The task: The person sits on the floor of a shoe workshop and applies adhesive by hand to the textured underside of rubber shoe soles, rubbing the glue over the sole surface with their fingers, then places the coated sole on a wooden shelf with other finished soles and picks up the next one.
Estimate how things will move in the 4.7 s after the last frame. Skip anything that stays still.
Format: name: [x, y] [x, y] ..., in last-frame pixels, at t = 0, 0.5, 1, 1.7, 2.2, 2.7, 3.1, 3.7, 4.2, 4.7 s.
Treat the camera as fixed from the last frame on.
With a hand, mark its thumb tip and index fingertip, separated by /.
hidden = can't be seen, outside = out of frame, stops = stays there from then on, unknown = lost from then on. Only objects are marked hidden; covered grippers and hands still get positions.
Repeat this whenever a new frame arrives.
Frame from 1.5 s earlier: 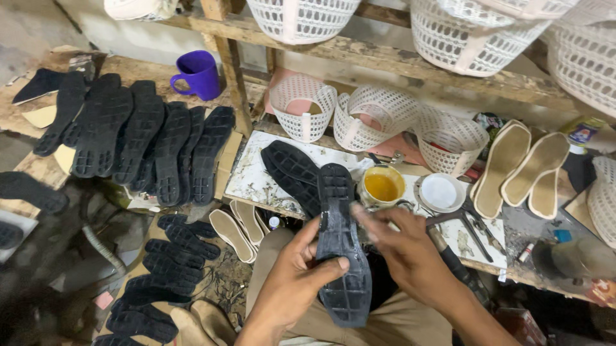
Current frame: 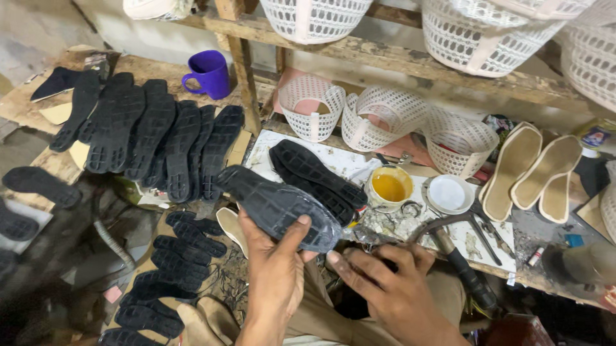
black rubber shoe sole: [277, 209] [314, 178] [334, 256] [332, 240] [302, 266] [144, 273] outside outside hidden hidden
black rubber shoe sole: [314, 180] [314, 180] [314, 180] [314, 180] [314, 180] [314, 180] [234, 194] [237, 186] [263, 218] [310, 240]
left hand: [305, 219]/[264, 189] [303, 226]/[273, 182] [335, 241]/[335, 214] [336, 243]/[333, 211] [313, 267]/[303, 216] [157, 264]/[149, 261] outside [244, 243]/[253, 232] [294, 232]/[294, 219] [314, 235]/[318, 222]
right hand: [361, 283]/[332, 258] [384, 216]/[390, 194] [377, 235]/[361, 210] [372, 241]/[365, 208] [375, 222]/[333, 202] [315, 230]/[309, 186] [308, 231]/[303, 190] [315, 202]/[329, 162] [370, 200]/[381, 178] [400, 201]/[395, 195]

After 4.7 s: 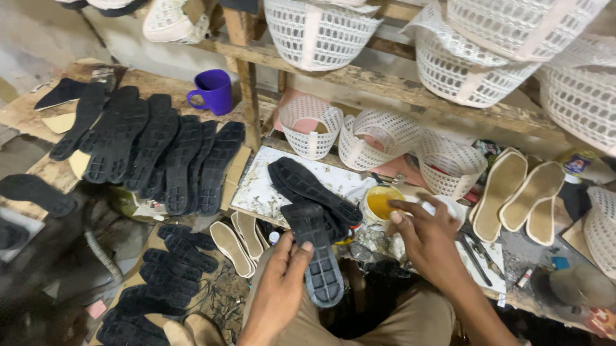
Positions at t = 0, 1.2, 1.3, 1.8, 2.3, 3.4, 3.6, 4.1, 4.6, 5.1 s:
black rubber shoe sole: [314, 252] [306, 215] [303, 215] [339, 187] [358, 294] [334, 268] [340, 268] [342, 259] [304, 228] [274, 216]
left hand: [312, 250]/[316, 238] [331, 234]/[298, 208] [335, 234]/[294, 207] [335, 246]/[306, 200] [358, 263]/[360, 236] [331, 272]/[324, 238] [337, 283]/[327, 240] [347, 279]/[335, 224] [324, 248]/[307, 211] [313, 235]/[271, 200]
right hand: [395, 219]/[390, 214] [387, 283]/[358, 269] [384, 279]/[365, 257] [399, 262]/[397, 234] [395, 251]/[371, 240] [385, 229]/[391, 213] [378, 236]/[369, 216] [384, 261]/[357, 240] [379, 281]/[350, 270] [369, 283]/[343, 257]

